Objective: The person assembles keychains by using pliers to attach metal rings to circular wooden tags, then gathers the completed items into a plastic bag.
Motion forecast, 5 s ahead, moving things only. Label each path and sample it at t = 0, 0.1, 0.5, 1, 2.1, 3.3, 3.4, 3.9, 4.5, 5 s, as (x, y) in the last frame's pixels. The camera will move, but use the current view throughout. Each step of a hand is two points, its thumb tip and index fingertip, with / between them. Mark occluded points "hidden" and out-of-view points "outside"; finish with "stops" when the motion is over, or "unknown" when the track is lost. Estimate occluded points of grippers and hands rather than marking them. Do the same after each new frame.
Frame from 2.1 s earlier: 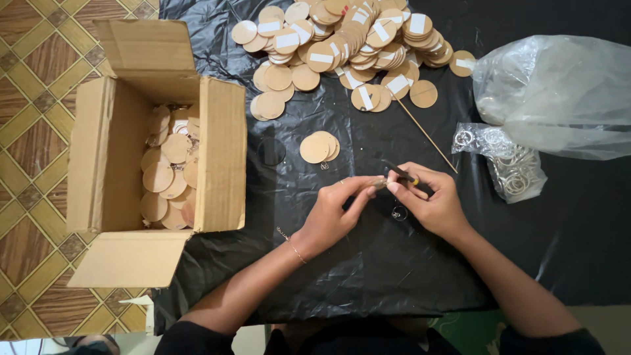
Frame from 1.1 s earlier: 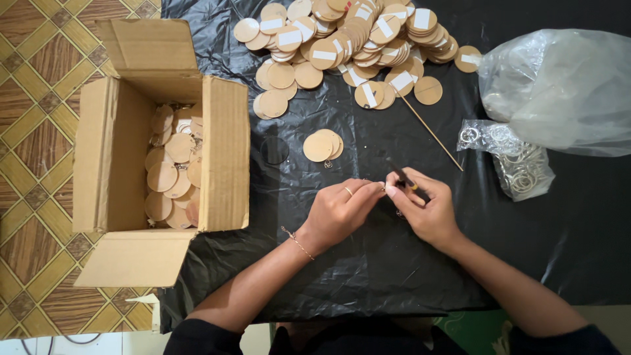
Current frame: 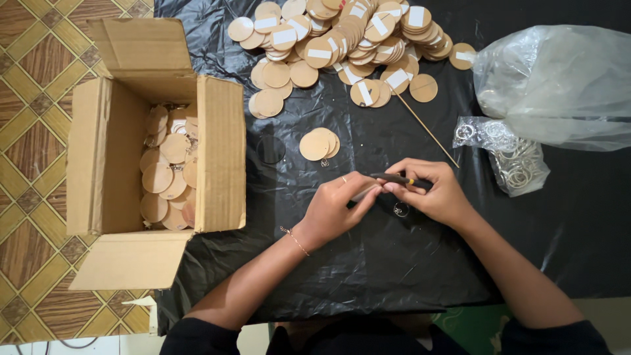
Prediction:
black and yellow pliers: (403, 180) (404, 180) (403, 177) (410, 169) (402, 168) (406, 193) (406, 189) (396, 191) (401, 196) (401, 195)
left hand: (378, 190)/(381, 185) (376, 188)/(379, 182) (375, 184)/(377, 181) (377, 188)/(382, 181) (373, 191)/(376, 184) (380, 200)/(383, 204) (381, 195)/(383, 195) (375, 195)/(373, 185) (377, 205)/(370, 193) (380, 211)/(373, 201)
right hand: (389, 185)/(420, 197) (387, 185)/(421, 196) (387, 183)/(418, 195) (386, 182)/(416, 197) (379, 184)/(410, 196) (382, 194)/(418, 209) (386, 189)/(420, 206) (386, 189)/(414, 204) (390, 193)/(416, 203) (390, 199)/(415, 208)

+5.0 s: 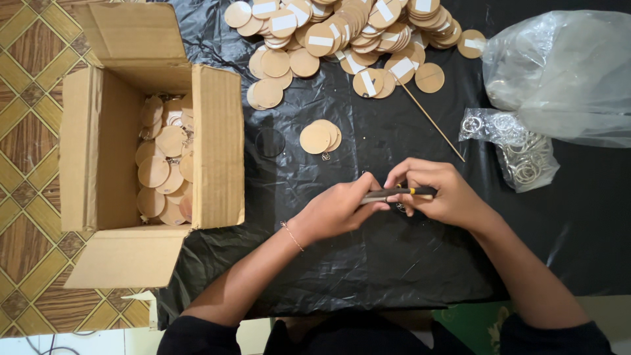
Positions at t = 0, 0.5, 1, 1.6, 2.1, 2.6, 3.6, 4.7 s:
black and yellow pliers: (404, 191) (410, 183) (415, 182) (408, 188) (405, 183) (404, 185) (434, 161) (425, 160)
round wooden tag: (372, 198) (374, 200) (372, 194) (377, 183) (352, 157) (352, 158) (385, 184) (383, 191)
metal key ring with chain: (402, 207) (402, 207) (402, 207) (402, 207) (402, 207) (405, 209) (401, 181) (396, 179)
left hand: (382, 208)/(375, 197) (385, 206)/(375, 201) (389, 200)/(382, 186) (380, 184)/(375, 182) (346, 156)/(345, 159) (347, 157)/(346, 159) (385, 189)/(381, 187) (383, 188)/(382, 188)
right hand: (393, 195)/(419, 205) (389, 197)/(423, 205) (391, 184)/(428, 200) (387, 184)/(415, 197) (403, 210)/(426, 201) (410, 206)/(418, 203) (406, 181)/(444, 197) (409, 181)/(440, 196)

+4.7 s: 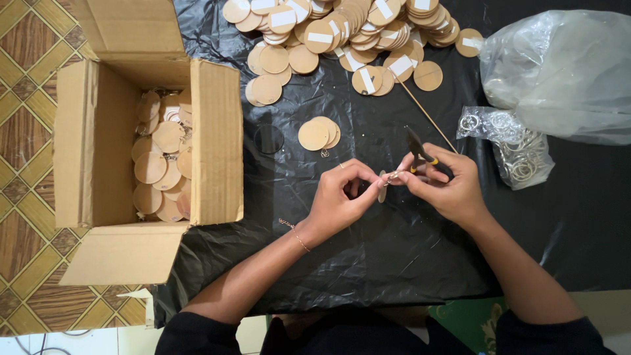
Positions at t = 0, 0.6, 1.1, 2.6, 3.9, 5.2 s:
black and yellow pliers: (423, 157) (424, 152) (424, 153) (409, 177) (396, 154) (398, 157)
round wooden tag: (382, 187) (381, 189) (380, 185) (383, 184) (361, 159) (363, 162)
metal key ring with chain: (394, 176) (396, 170) (398, 171) (390, 181) (363, 167) hidden
left hand: (381, 184)/(380, 184) (380, 183)/(379, 183) (378, 180)/(377, 180) (381, 182)/(379, 179) (361, 161)/(357, 158) (359, 165)/(358, 162)
right hand: (407, 178)/(438, 192) (408, 171)/(436, 185) (403, 167)/(434, 186) (387, 180)/(420, 197) (403, 163)/(408, 167) (405, 164)/(411, 170)

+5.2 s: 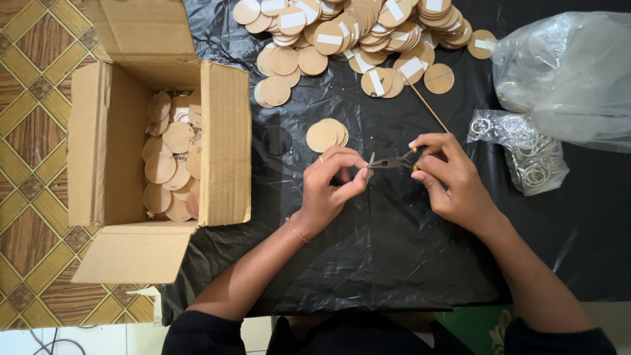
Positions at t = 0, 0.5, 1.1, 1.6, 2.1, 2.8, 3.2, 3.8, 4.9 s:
black and yellow pliers: (406, 161) (407, 163) (422, 153) (413, 147) (408, 159) (404, 149) (411, 151) stops
round wooden tag: (371, 166) (372, 173) (371, 158) (363, 154) (120, 144) hidden hidden hidden hidden
large clear plastic bag: (564, 79) (564, 79) (564, 79) (564, 79) (564, 79) (564, 79) (564, 79) (616, 74) (627, 77)
left hand: (366, 169)/(365, 166) (368, 174)/(372, 146) (367, 164)/(369, 162) (352, 161)/(363, 157) (119, 157)/(114, 144) (183, 179)/(172, 178) (269, 249)/(273, 266) (369, 260)/(369, 264) (394, 255)/(402, 253)
right hand: (413, 168)/(419, 174) (416, 171)/(419, 178) (433, 154)/(430, 177) (427, 147)/(424, 174) (416, 152)/(417, 179) (404, 165)/(413, 161) (590, 188)/(564, 189) (598, 73)/(598, 55) outside

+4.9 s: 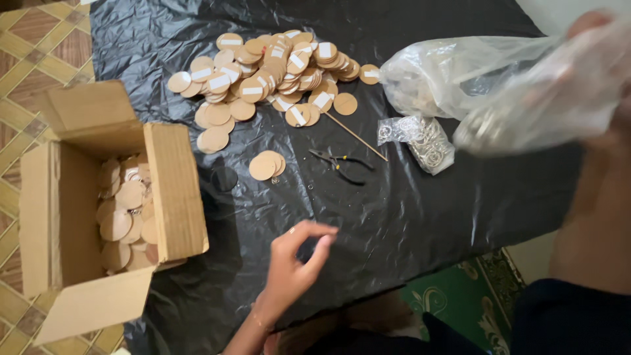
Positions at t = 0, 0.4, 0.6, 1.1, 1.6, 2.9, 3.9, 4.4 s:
large clear plastic bag: (454, 77) (437, 83) stops
small clear bag of key rings with chains: (537, 99) (351, 189) (327, 195) (324, 204) (324, 222) (317, 219) (298, 223) (304, 222)
bunch of metal key rings: hidden hidden hidden hidden hidden hidden (334, 178) (320, 183)
left hand: (328, 235)/(335, 234) (324, 213)/(317, 184) (305, 219)/(281, 188) (304, 229)/(290, 201) (316, 242)/(305, 218) (287, 236)/(288, 217) (269, 243)/(271, 223) (272, 242)/(274, 223)
right hand: (627, 48)/(587, 48) (373, 169)/(358, 149) (360, 171)/(364, 171) (335, 211)/(328, 206) (320, 228)/(323, 219) (335, 210)/(329, 203) (340, 180)/(331, 170) (340, 188)/(334, 181)

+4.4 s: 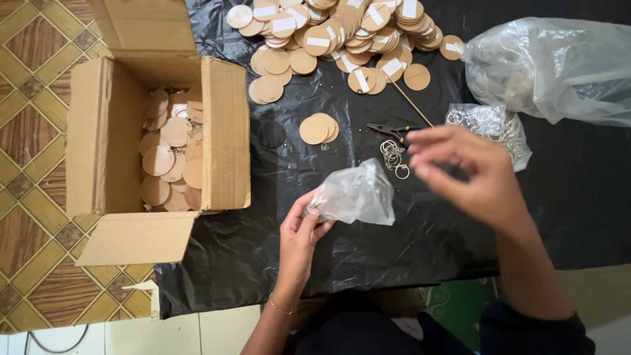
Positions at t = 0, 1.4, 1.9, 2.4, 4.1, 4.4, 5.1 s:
small clear bag of key rings with chains: (353, 195) (359, 213) (333, 206) (334, 202) (500, 141) (499, 127) (502, 135)
bunch of metal key rings: hidden hidden (402, 156) (389, 148) stops
left hand: (316, 209)/(320, 190) (317, 207)/(328, 197) (298, 207)/(309, 199) (298, 206)/(309, 196) unknown
right hand: (414, 170)/(409, 161) (366, 215)/(368, 204) (411, 156)/(409, 148) (413, 164)/(402, 151) (446, 158)/(441, 154) (460, 145)/(457, 146) (400, 162)/(398, 153)

